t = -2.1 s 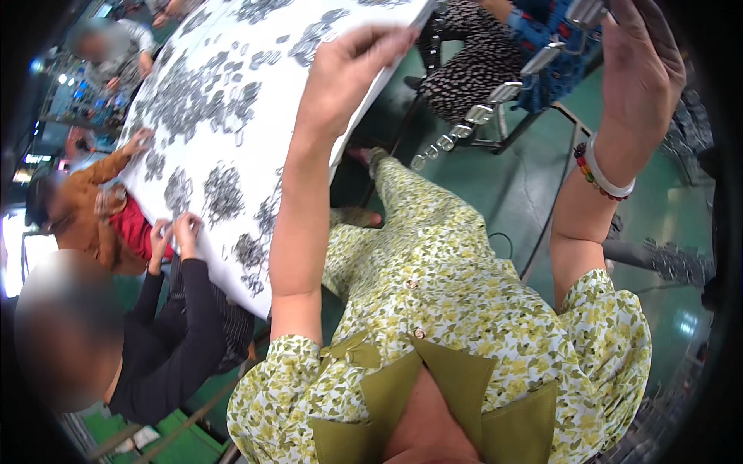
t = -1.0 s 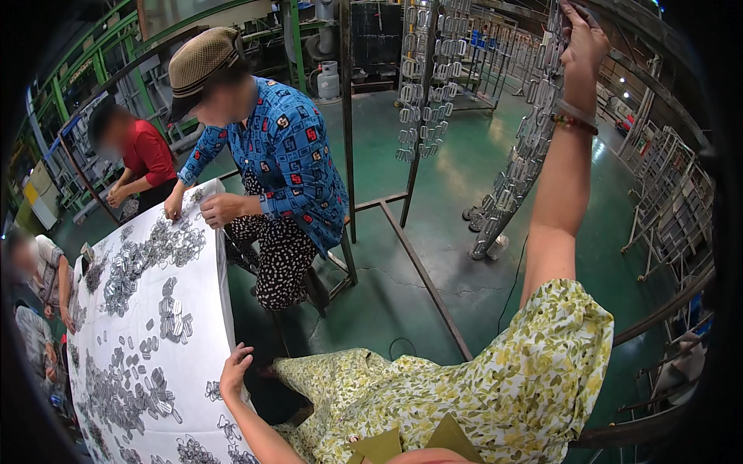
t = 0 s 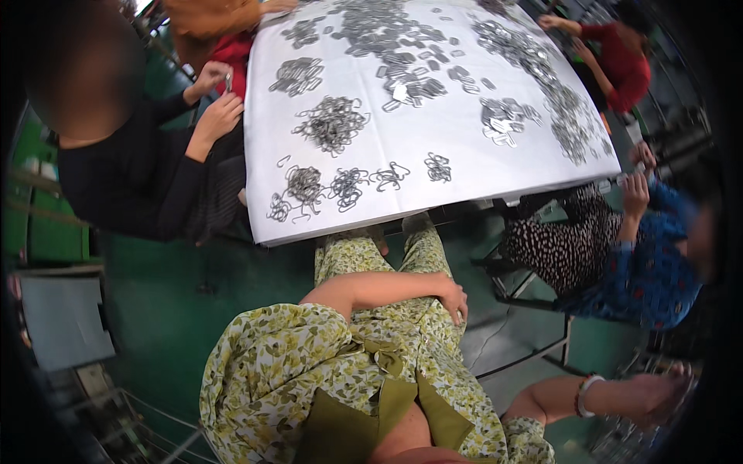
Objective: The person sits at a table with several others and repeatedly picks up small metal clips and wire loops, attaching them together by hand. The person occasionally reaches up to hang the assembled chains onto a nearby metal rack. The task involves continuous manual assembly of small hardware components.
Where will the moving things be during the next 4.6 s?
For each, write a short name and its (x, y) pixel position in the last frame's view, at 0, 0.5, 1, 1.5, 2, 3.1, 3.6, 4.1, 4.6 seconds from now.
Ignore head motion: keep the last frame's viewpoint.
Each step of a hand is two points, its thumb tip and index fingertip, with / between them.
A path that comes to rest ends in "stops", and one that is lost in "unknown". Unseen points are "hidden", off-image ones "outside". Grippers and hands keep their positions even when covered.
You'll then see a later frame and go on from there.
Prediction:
short chain of metal buckles and hooks: hidden hidden hidden hidden hidden hidden hidden (397, 98) (413, 150)
left hand: (457, 321)/(459, 314) (436, 243)/(440, 243) (343, 106)/(342, 104) (378, 144)/(378, 143) (419, 154)/(418, 150) (329, 129)/(325, 120) (333, 124)/(331, 123) (364, 145)/(362, 143) (406, 154)/(404, 145)

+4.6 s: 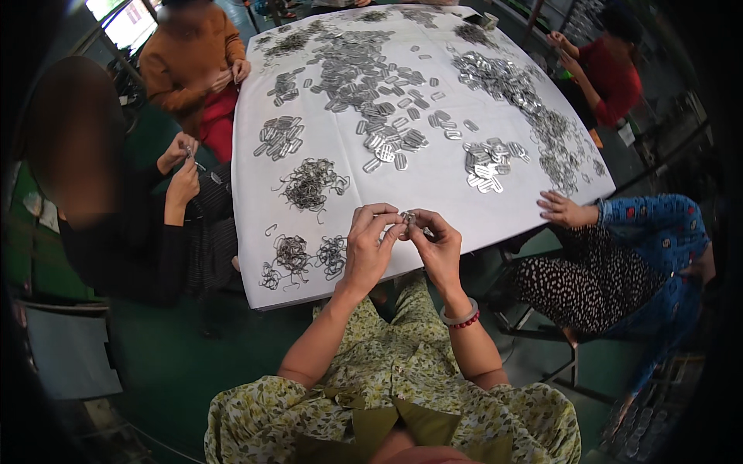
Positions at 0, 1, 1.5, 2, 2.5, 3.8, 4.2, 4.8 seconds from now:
short chain of metal buckles and hooks: (407, 220) (422, 259) (409, 262) (396, 260) (419, 236) (443, 272) (432, 272) (432, 272)
slotted metal buckle: hidden hidden hidden (412, 178) (425, 230) (446, 269) (433, 270) hidden
left hand: (400, 227)/(398, 218) (415, 260)/(417, 255) (405, 268)/(403, 262) (391, 263)/(391, 258) (410, 252)/(410, 245) (303, 175)/(303, 171) (423, 270)/(422, 263) (427, 276)/(423, 271)
right hand: (410, 226)/(409, 213) (412, 126)/(417, 117) (427, 157)/(425, 147) (416, 181)/(412, 174) (430, 233)/(429, 226) (451, 275)/(457, 260) (437, 278)/(443, 268) (433, 191)/(430, 181)

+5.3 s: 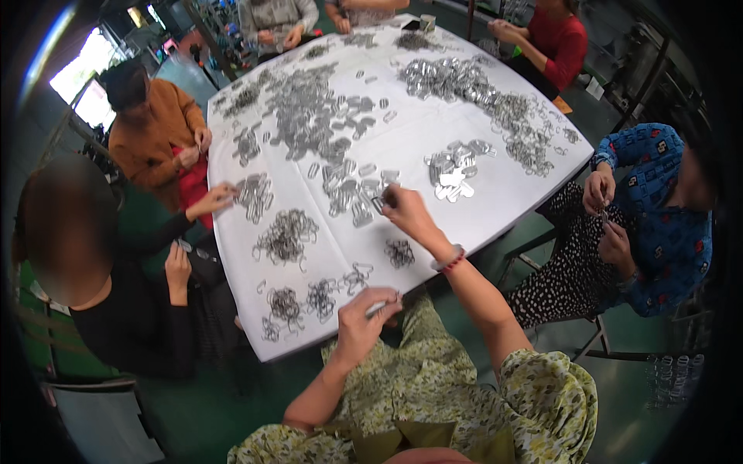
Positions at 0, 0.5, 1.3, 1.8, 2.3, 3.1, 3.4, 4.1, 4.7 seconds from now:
short chain of metal buckles and hooks: (396, 300) (415, 280) (429, 282) (430, 290) (431, 297) (426, 292) (433, 291) (433, 293) (424, 299)
slotted metal buckle: (380, 203) (416, 275) (434, 278) (433, 284) (433, 294) (430, 289) (436, 289) (434, 292) (426, 297)
left hand: (398, 304)/(394, 297) (413, 297)/(406, 288) (304, 219)/(303, 215) (300, 222)/(300, 220) (336, 230)/(338, 227) (402, 290)/(401, 286) (296, 231)/(296, 228) (283, 209)/(283, 201) (419, 311)/(414, 304)
right hand: (388, 208)/(386, 201) (428, 282)/(430, 272) (442, 284)/(446, 272) (443, 289)/(447, 279) (442, 299)/(446, 288) (439, 295)/(442, 285) (445, 296)/(449, 285) (443, 297)/(446, 288) (430, 308)/(433, 297)

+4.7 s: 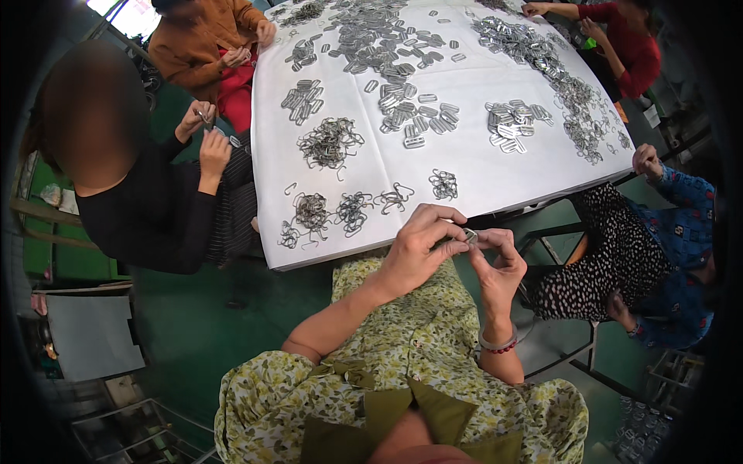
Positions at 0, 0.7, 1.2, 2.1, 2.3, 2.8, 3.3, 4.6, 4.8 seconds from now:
short chain of metal buckles and hooks: (468, 235) (464, 222) (456, 234) (461, 224) (462, 227) (471, 233) (469, 236) (440, 234) (439, 227)
slotted metal buckle: hidden hidden (445, 128) (468, 219) (469, 223) (476, 228) (473, 231) hidden hidden
left hand: (461, 246)/(458, 237) (458, 234)/(454, 228) (452, 240)/(447, 234) (391, 183)/(388, 174) (346, 150)/(343, 149) (356, 138)/(356, 135) (340, 128)/(341, 128) (431, 234)/(430, 231) (433, 233)/(433, 228)
right hand: (470, 248)/(476, 237) (480, 214)/(488, 190) (450, 119)/(448, 120) (473, 229)/(483, 211) (475, 233)/(484, 215) (481, 239)/(490, 225) (478, 242)/(487, 228) (436, 130)/(434, 127) (446, 134)/(443, 125)

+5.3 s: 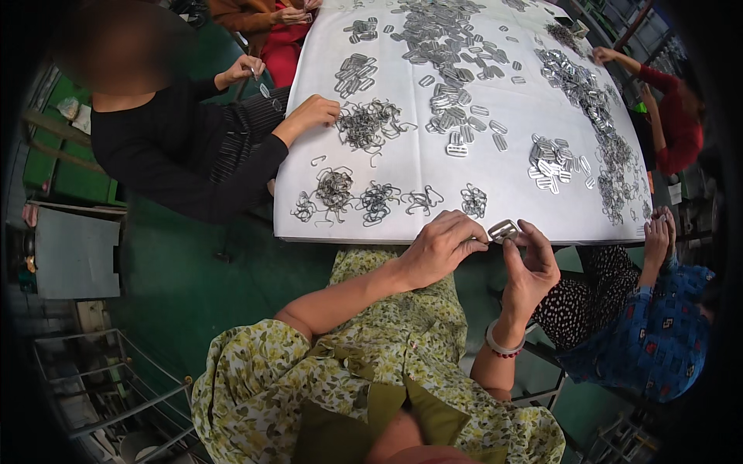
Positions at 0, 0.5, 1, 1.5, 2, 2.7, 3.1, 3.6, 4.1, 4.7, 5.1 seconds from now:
short chain of metal buckles and hooks: (497, 234) (490, 246) (501, 254) (480, 253) (482, 248) (457, 234) (486, 212) (474, 240) (469, 248) (478, 244) (473, 248)
slotted metal buckle: (503, 231) (498, 244) (506, 252) (482, 252) (481, 250) hidden hidden hidden hidden hidden hidden
slotted metal buckle: (457, 150) (457, 150) (457, 150) (457, 150) (457, 150) (462, 157) (491, 208) (481, 233) (479, 243) (480, 244) hidden
left hand: (483, 249)/(480, 240) (392, 132)/(394, 127) (387, 118)/(387, 115) (464, 220)/(467, 220) (477, 245)/(480, 240) (450, 231)/(453, 229) (472, 229)/(472, 223) (394, 135)/(391, 132) (386, 121)/(386, 110) (467, 250)/(465, 242) (469, 244)/(470, 239)
right hand: (505, 243)/(520, 224) (500, 255)/(511, 243) (509, 262)/(519, 251) (487, 261)/(499, 245) (476, 260)/(489, 244) (464, 160)/(462, 152) (495, 221)/(503, 201) (488, 242)/(497, 225) (489, 248)/(494, 235) (475, 256)/(486, 244) (498, 236)/(510, 214)

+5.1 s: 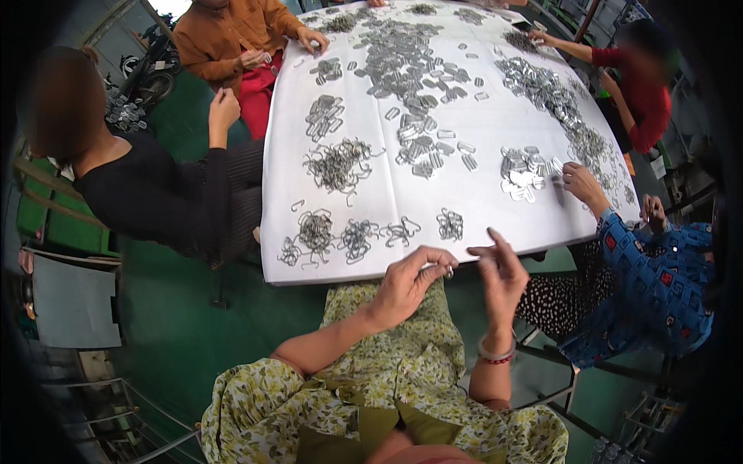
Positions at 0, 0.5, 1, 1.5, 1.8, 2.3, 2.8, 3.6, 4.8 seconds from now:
short chain of metal buckles and hooks: (448, 270) (454, 265) (461, 245) (447, 260) (449, 262) (443, 274) (442, 280) (440, 273) (444, 280)
slotted metal buckle: (469, 162) (470, 159) (459, 244) (447, 255) (449, 257) (448, 272) (444, 280) (443, 273) hidden
bent wire hook: hidden hidden hidden hidden hidden hidden (351, 180) (410, 201) (445, 275)
left hand: (444, 267)/(444, 262) (444, 269)/(444, 265) (451, 259)/(448, 252) (380, 210)/(379, 200) (350, 180)/(346, 178) (341, 168)/(338, 166) (349, 168)/(346, 171) (408, 206)/(407, 205) (441, 287)/(436, 279)
right hand: (474, 254)/(484, 232) (469, 163)/(474, 152) (470, 250)/(478, 237) (462, 263)/(469, 250) (459, 267)/(466, 254) (457, 273)/(464, 262) (459, 281)/(467, 271) (452, 275)/(459, 262) (426, 177)/(425, 167)

